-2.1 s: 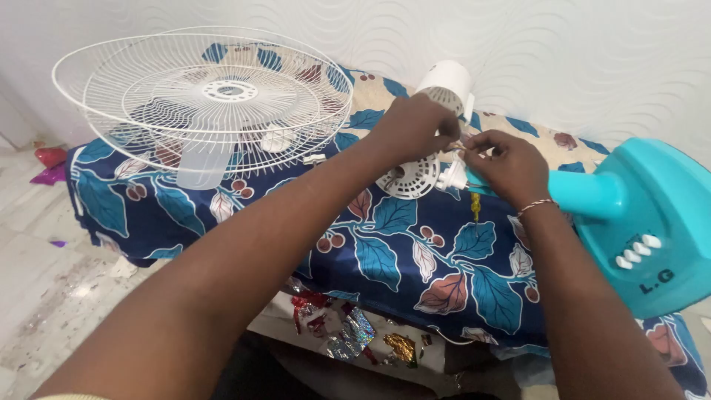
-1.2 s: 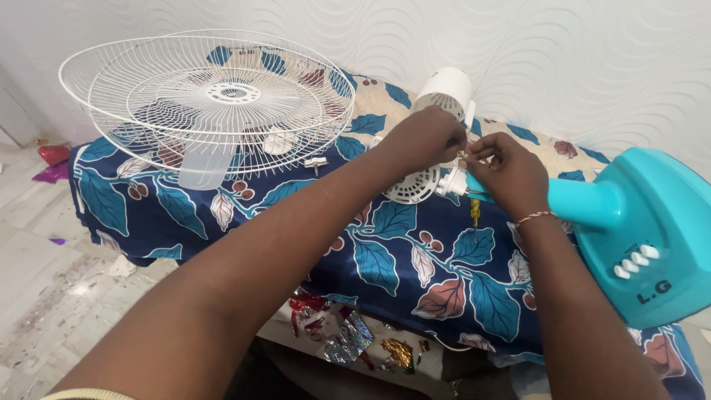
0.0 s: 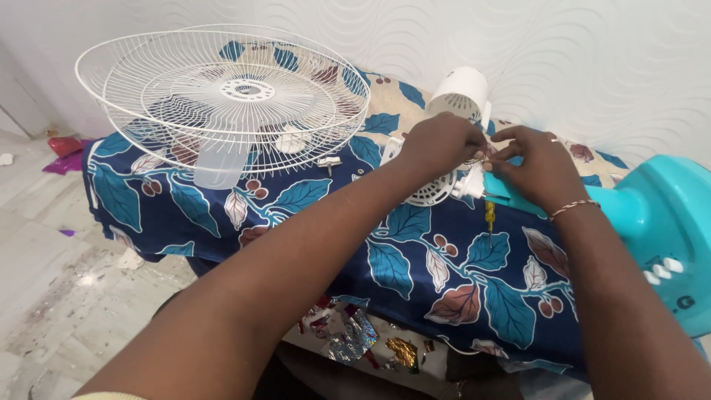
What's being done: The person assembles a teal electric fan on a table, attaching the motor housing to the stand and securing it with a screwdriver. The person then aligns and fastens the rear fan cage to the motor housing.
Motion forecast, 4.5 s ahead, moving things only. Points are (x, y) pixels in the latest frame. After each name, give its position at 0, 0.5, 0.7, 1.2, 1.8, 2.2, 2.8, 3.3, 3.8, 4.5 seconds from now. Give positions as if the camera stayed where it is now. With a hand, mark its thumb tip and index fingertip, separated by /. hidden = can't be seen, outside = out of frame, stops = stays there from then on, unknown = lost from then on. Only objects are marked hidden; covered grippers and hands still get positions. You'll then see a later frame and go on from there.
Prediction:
teal fan stand with base: (639, 222) (639, 222) (639, 222) (639, 222) (639, 222) (639, 222) (668, 224) (673, 213) (664, 212) (665, 207)
fan motor with round white plate: (428, 186) (428, 186) (428, 186) (424, 185) (425, 172) (422, 174) (427, 171) (425, 173) (422, 174) (419, 179)
left hand: (478, 152)/(482, 148) (477, 154)/(481, 148) (482, 154)/(483, 146) (483, 181)/(485, 130) (452, 156)/(457, 126) (463, 171)/(461, 123) (488, 169)/(475, 104) (474, 177)/(477, 149) (479, 167)/(487, 156) (466, 168)/(465, 126)
right hand: (490, 165)/(495, 138) (494, 167)/(504, 164) (491, 169)/(497, 163) (490, 176)/(487, 177) (489, 168)/(485, 165) (496, 174)/(497, 170) (501, 210)/(523, 171) (497, 205)/(522, 161) (493, 211)/(517, 159) (491, 198)/(501, 167)

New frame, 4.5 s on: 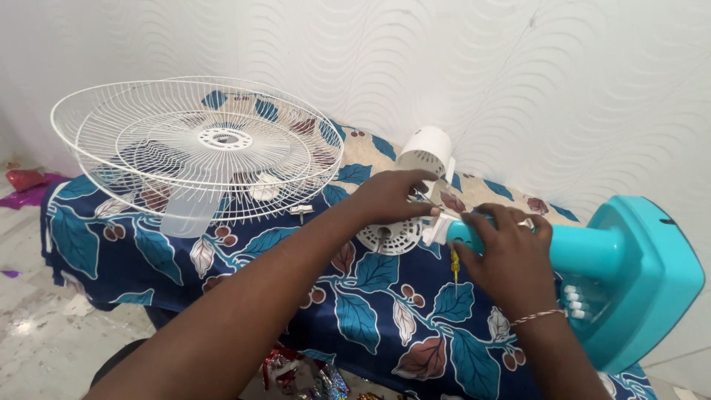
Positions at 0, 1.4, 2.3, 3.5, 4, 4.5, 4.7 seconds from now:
left hand: (435, 217)/(435, 178) (423, 206)/(438, 180) (423, 207)/(435, 179) (430, 221)/(441, 182) (432, 217)/(431, 202) (434, 211)/(434, 202) (436, 210)/(437, 200)
right hand: (458, 245)/(466, 217) (457, 211)/(450, 205) (469, 200)/(469, 192) (465, 236)/(474, 219) (457, 227)/(464, 213) stops

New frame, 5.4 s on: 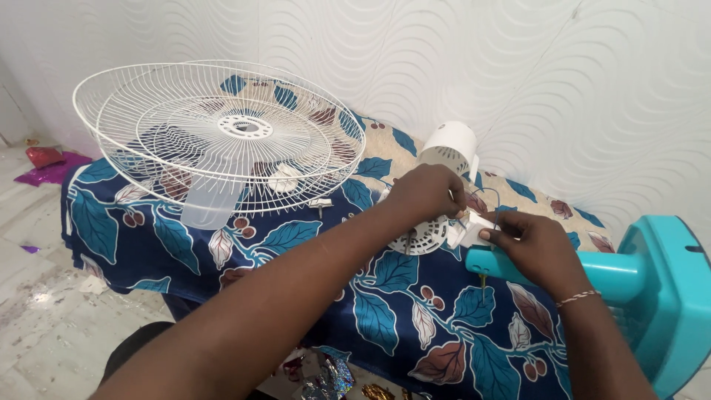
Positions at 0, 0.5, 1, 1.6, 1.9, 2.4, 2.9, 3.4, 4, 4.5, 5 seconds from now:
teal fan stand with base: (633, 282) (633, 282) (633, 282) (633, 282) (633, 282) (633, 282) (638, 279) (658, 279) (673, 277) (645, 251) (635, 244)
left hand: (457, 217)/(458, 211) (451, 228)/(458, 220) (455, 222)/(454, 218) (458, 223)/(456, 207) (455, 217)/(454, 213) (462, 237)/(458, 217) (463, 235)/(452, 220) (459, 239)/(469, 205) stops
right hand: (484, 235)/(496, 221) (484, 236)/(495, 220) (487, 232)/(495, 216) (484, 231)/(492, 215) (484, 235)/(494, 220) (482, 242)/(487, 209) (521, 287)/(529, 241) (532, 277)/(544, 244) (551, 266)/(560, 227) (523, 256)/(533, 215) (520, 247)/(527, 211)

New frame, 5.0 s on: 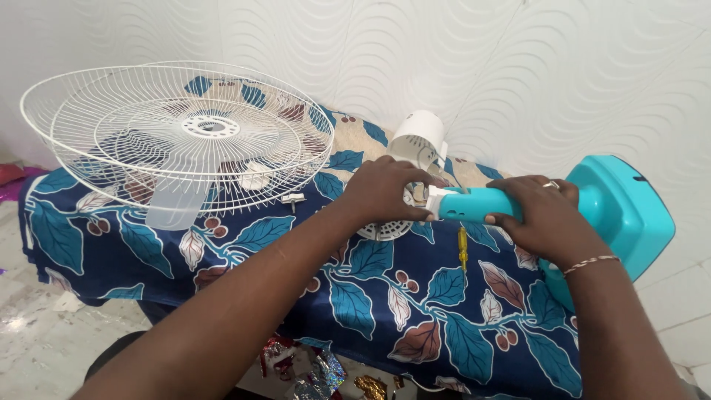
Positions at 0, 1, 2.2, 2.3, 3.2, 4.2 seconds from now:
teal fan stand with base: (589, 213) (599, 274) (588, 279) (586, 279) (578, 279) (584, 281)
white plastic neck bracket: (434, 202) (438, 246) (434, 249) (433, 249) (433, 234) (434, 254)
left hand: (427, 225)/(433, 186) (424, 254)/(433, 237) (404, 258)/(409, 252) (402, 262)/(405, 258) (391, 220)/(410, 164) (387, 252)/(386, 224)
right hand: (487, 224)/(492, 190) (497, 282)/(507, 259) (492, 301)/(504, 278) (494, 301)/(505, 277) (486, 296)/(500, 263) (476, 290)/(497, 260)

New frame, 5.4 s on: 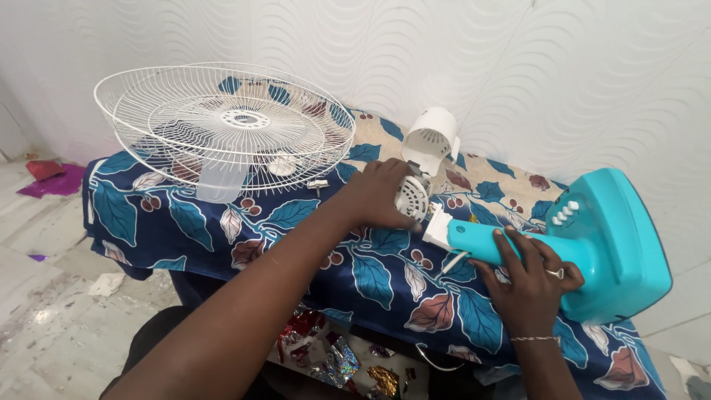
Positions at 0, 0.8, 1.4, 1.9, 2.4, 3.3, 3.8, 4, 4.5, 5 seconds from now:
teal fan stand with base: (578, 253) (578, 251) (577, 252) (576, 249) (583, 215) (571, 227) (572, 227) (572, 230) (577, 230) (570, 241)
fan motor with round white plate: (407, 198) (408, 199) (409, 196) (401, 197) (412, 166) (413, 164) (415, 165) (414, 166) (410, 158) (404, 166)
white plastic neck bracket: (439, 228) (440, 221) (440, 222) (442, 219) (457, 183) (452, 185) (455, 183) (453, 185) (449, 175) (444, 181)
left hand: (415, 232)/(414, 174) (431, 244)/(402, 166) (419, 230)/(406, 171) (396, 222)/(413, 169) (429, 139)/(421, 136) (437, 127)/(429, 138) (437, 124)/(427, 140) (438, 125)/(425, 140) (425, 115)/(417, 130) (414, 130)/(416, 141)
right hand: (472, 265)/(496, 237) (470, 259)/(492, 227) (453, 250)/(457, 218) (459, 243)/(459, 214) (478, 209)/(479, 175) (462, 213)/(475, 186) (465, 216)/(478, 185) (477, 206)/(502, 181) (462, 212)/(489, 178) (459, 217)/(481, 179)

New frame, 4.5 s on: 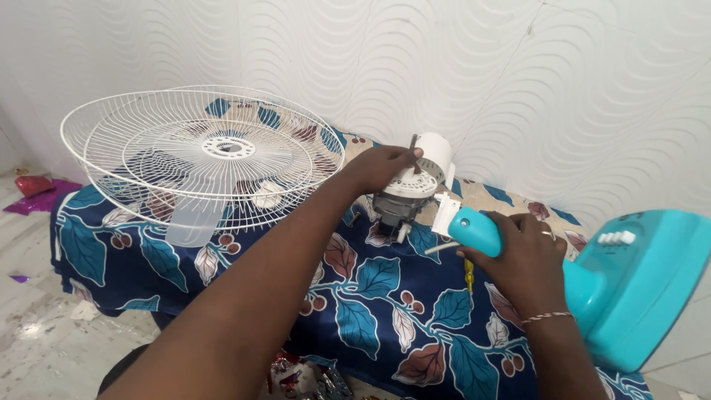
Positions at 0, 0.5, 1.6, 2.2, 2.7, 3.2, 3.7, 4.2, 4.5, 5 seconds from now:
teal fan stand with base: (589, 282) (580, 296) (585, 296) (605, 321) (614, 310) (606, 315) (614, 313) (618, 298) (607, 291) (603, 291)
left hand: (420, 151)/(413, 162) (408, 166)/(411, 176) (439, 214)/(391, 150) (440, 216)/(390, 158) (439, 217)/(393, 161) (435, 212)/(387, 158) (435, 213)/(390, 154) (436, 217)/(394, 159) stops
right hand: (460, 256)/(489, 218) (457, 261)/(481, 221) (467, 252)/(494, 216) (482, 260)/(495, 228) (489, 262)/(501, 227) (476, 253)/(495, 215) (477, 265)/(486, 229) (479, 261)/(492, 222) (476, 257)/(484, 218) (479, 252)/(482, 221)

